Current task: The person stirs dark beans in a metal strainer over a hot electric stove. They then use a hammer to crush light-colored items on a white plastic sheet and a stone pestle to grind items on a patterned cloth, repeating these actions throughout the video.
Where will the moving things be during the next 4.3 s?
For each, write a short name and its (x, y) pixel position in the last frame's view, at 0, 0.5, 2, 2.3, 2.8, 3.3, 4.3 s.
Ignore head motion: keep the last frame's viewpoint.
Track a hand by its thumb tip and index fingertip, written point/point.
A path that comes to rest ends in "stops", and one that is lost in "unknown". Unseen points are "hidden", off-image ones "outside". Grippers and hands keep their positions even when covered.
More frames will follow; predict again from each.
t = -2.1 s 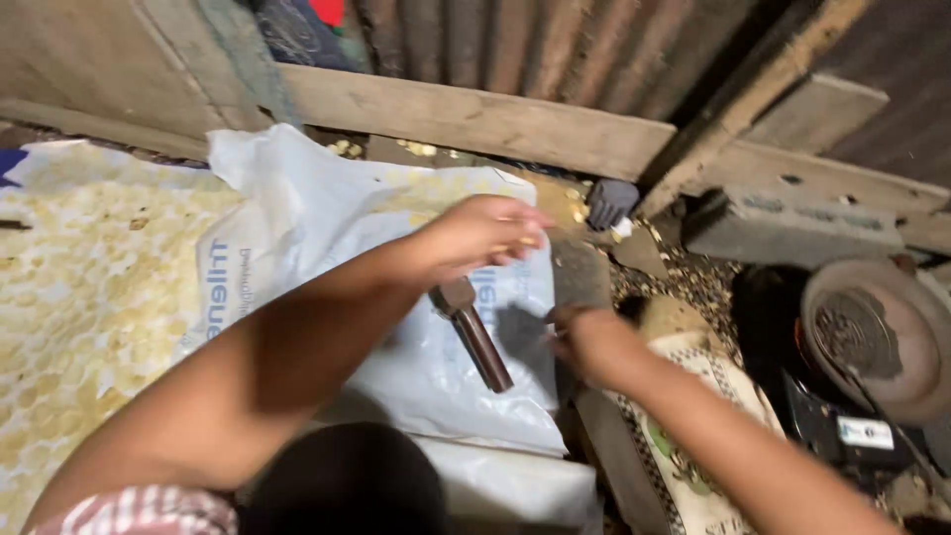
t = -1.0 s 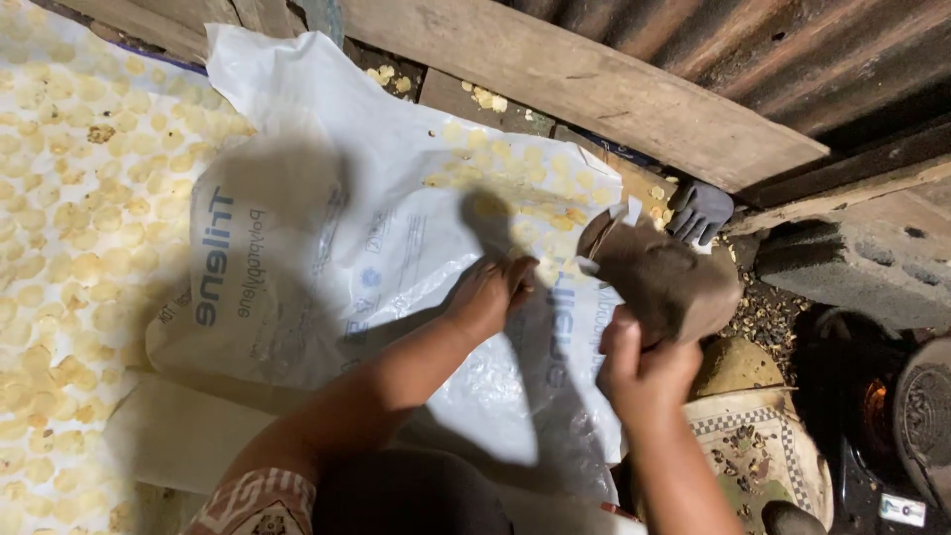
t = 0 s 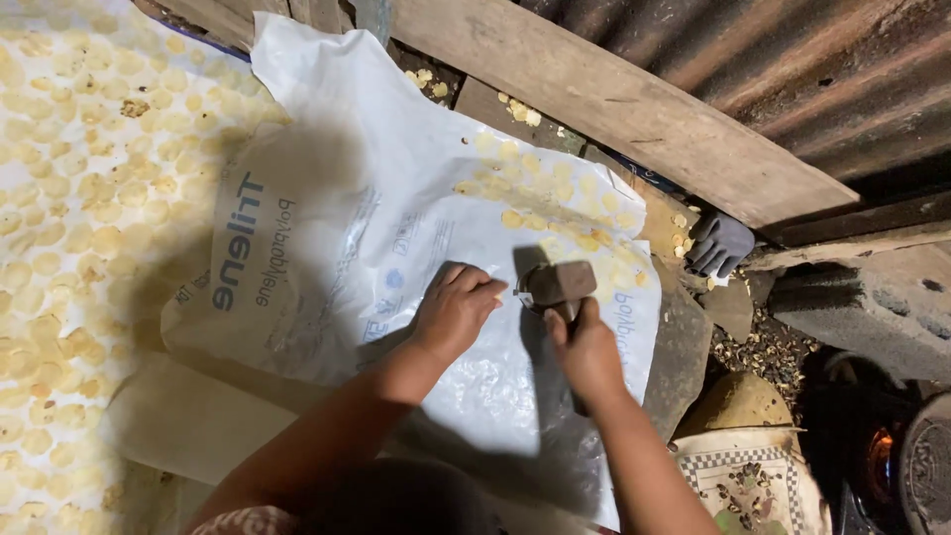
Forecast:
hammer with wooden handle: (568, 305) (625, 294) (632, 228) (545, 256) (553, 257) (611, 228) (572, 255)
left hand: (499, 306)/(500, 290) (508, 294)/(501, 288) (521, 260)/(514, 248) (490, 273)/(484, 252) (472, 275)/(473, 263) (494, 257)/(495, 232) (486, 297)/(478, 288)
right hand: (551, 317)/(575, 319) (598, 313)/(626, 299) (593, 236)/(615, 235) (533, 266)/(559, 268) (542, 269)/(568, 271) (586, 240)/(607, 254) (555, 276)/(580, 283)

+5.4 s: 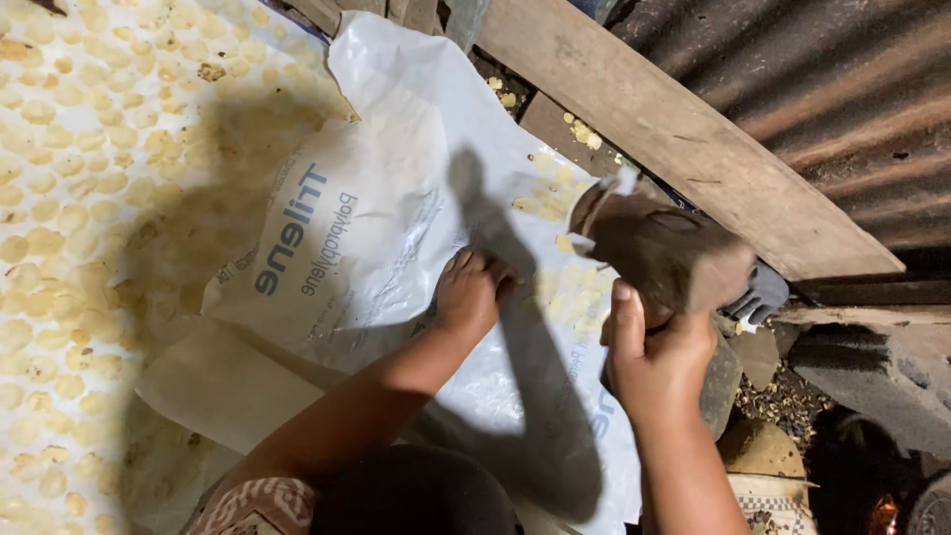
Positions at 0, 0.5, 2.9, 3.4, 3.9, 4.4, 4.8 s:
hammer with wooden handle: (660, 285) (562, 271) hidden (560, 414) stops
left hand: (515, 284)/(508, 278) (490, 292)/(482, 276) unknown
right hand: (616, 282)/(628, 300) (546, 286)/(574, 292) outside outside outside outside outside

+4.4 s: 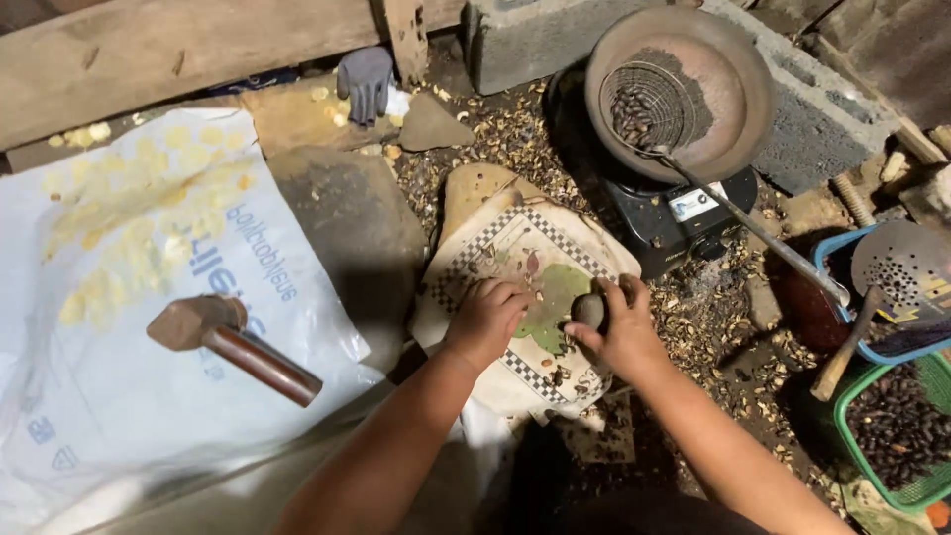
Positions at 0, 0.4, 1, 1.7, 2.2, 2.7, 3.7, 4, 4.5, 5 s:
round gray stone pestle: (588, 311) (608, 292) (560, 318) (547, 314) (516, 307) (519, 314) (530, 295) (542, 294) (542, 294) (539, 283)
black stove knob: (707, 247) (707, 247) (707, 247) (707, 247) (707, 247) (707, 247) (707, 247) (708, 264) (695, 256) (662, 266)
left hand: (525, 315)/(531, 303) (516, 319)/(519, 303) (515, 313)/(519, 301) (506, 318)/(507, 305) (490, 317)/(492, 300) (499, 319)/(493, 306) (496, 320)/(492, 298) (493, 324)/(491, 297) stops
right hand: (564, 334)/(592, 278) (594, 317)/(607, 269) (557, 339)/(561, 304) (541, 326)/(552, 296) (517, 324)/(519, 291) (522, 331)/(523, 295) (554, 304)/(550, 273) (696, 268)/(715, 272) (709, 259)/(717, 266) (538, 296)/(530, 271)

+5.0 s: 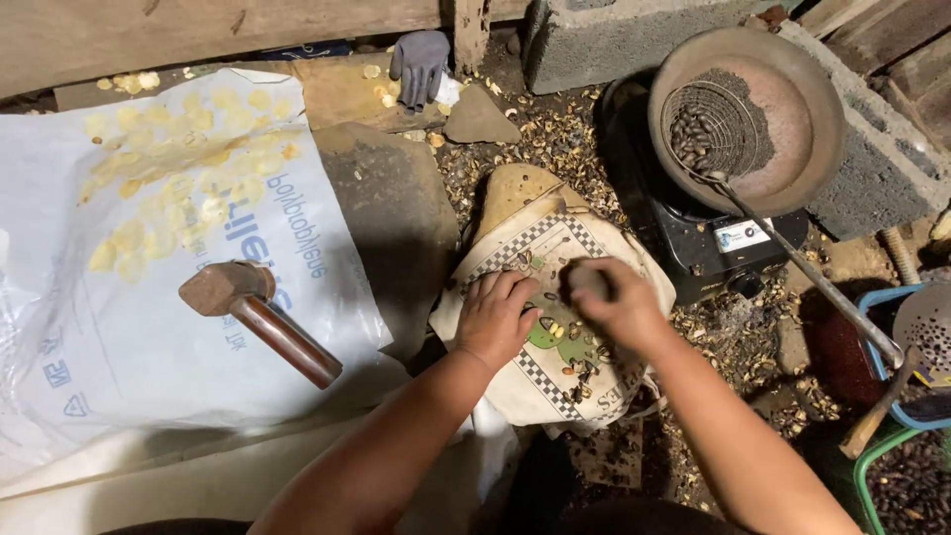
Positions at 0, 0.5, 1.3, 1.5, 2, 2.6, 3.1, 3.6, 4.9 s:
round gray stone pestle: (588, 284) (554, 306) (545, 304) (559, 299) (588, 284) (560, 297) (538, 296) (539, 291) (524, 295)
left hand: (537, 313)/(539, 285) (534, 318)/(530, 291) (526, 304)/(532, 283) (531, 305)/(534, 288) (525, 315)/(519, 283) (522, 306)/(524, 292) (510, 308)/(513, 284) (515, 307)/(510, 295) (498, 301)/(504, 281)
right hand: (586, 298)/(581, 271) (550, 322)/(559, 283) (547, 322)/(553, 288) (553, 314)/(565, 282) (587, 309)/(601, 278) (562, 310)/(575, 287) (541, 311)/(552, 278) (545, 316)/(552, 283) (528, 313)/(533, 279)

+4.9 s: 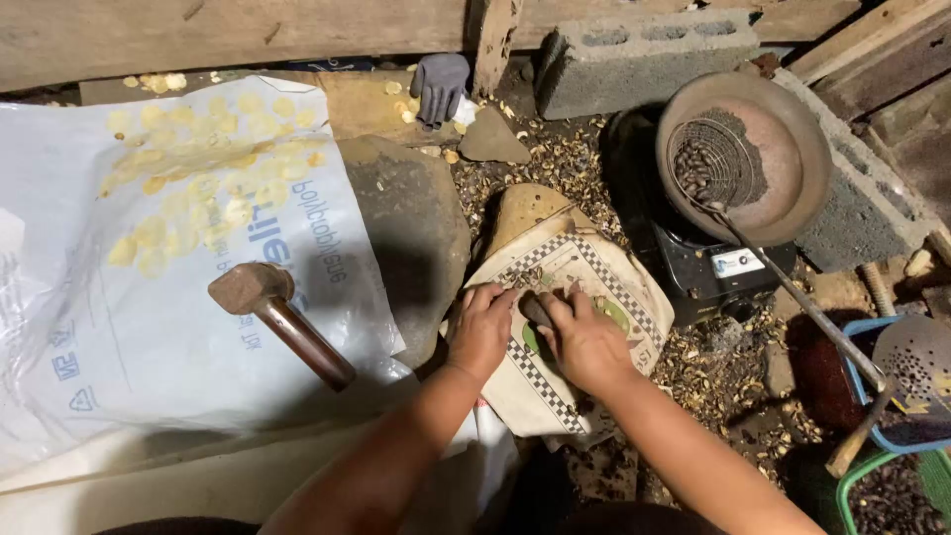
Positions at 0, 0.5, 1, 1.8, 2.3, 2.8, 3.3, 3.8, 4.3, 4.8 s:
round gray stone pestle: (536, 309) (548, 312) (544, 292) (559, 299) (548, 290) (569, 272) (597, 293) stops
left hand: (510, 314)/(516, 295) (517, 316)/(521, 277) (501, 317)/(508, 304) (523, 306)/(522, 295) (540, 338)/(524, 285) (541, 360)/(534, 299) (589, 513)/(563, 512) (540, 411)/(544, 401) (543, 306)/(544, 304) (547, 321)/(563, 325)
right hand: (541, 327)/(546, 295) (554, 331)/(560, 298) (545, 312)/(556, 280) (560, 316)/(571, 287) (553, 314)/(556, 278) (575, 303)/(574, 265) (592, 338)/(595, 334) (577, 353)/(576, 344) (558, 342)/(560, 329) (620, 320)/(615, 316)

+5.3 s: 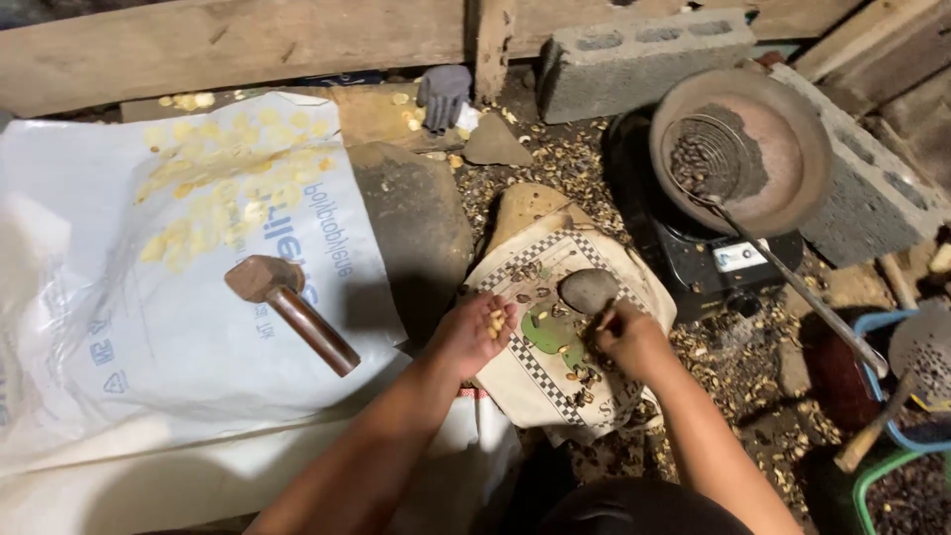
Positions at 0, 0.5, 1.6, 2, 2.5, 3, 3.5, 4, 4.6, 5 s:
hammer with wooden handle: (288, 305) (288, 305) (312, 298) (315, 291) (276, 248) (241, 244) (258, 267) (234, 241) (190, 213) (205, 230)
handful of pale shelled kernels: (496, 321) (485, 352) hidden hidden hidden hidden hidden hidden hidden hidden
left hand: (500, 297)/(507, 302) (494, 322)/(499, 330) (220, 286)/(213, 277) (224, 278)/(218, 278) (222, 273)/(217, 266) (225, 277)/(217, 275) (203, 290)/(184, 286) (162, 300)/(160, 285) (206, 277)/(207, 265) (177, 297)/(168, 286)
right hand: (598, 336)/(603, 326) (538, 313)/(534, 303) (311, 319)/(331, 304) (310, 307)/(341, 290) (268, 266)/(306, 251) (231, 260)/(276, 253) (249, 281)/(288, 267) (225, 261)/(270, 247) (195, 245)/(193, 232) (197, 252)/(242, 241)

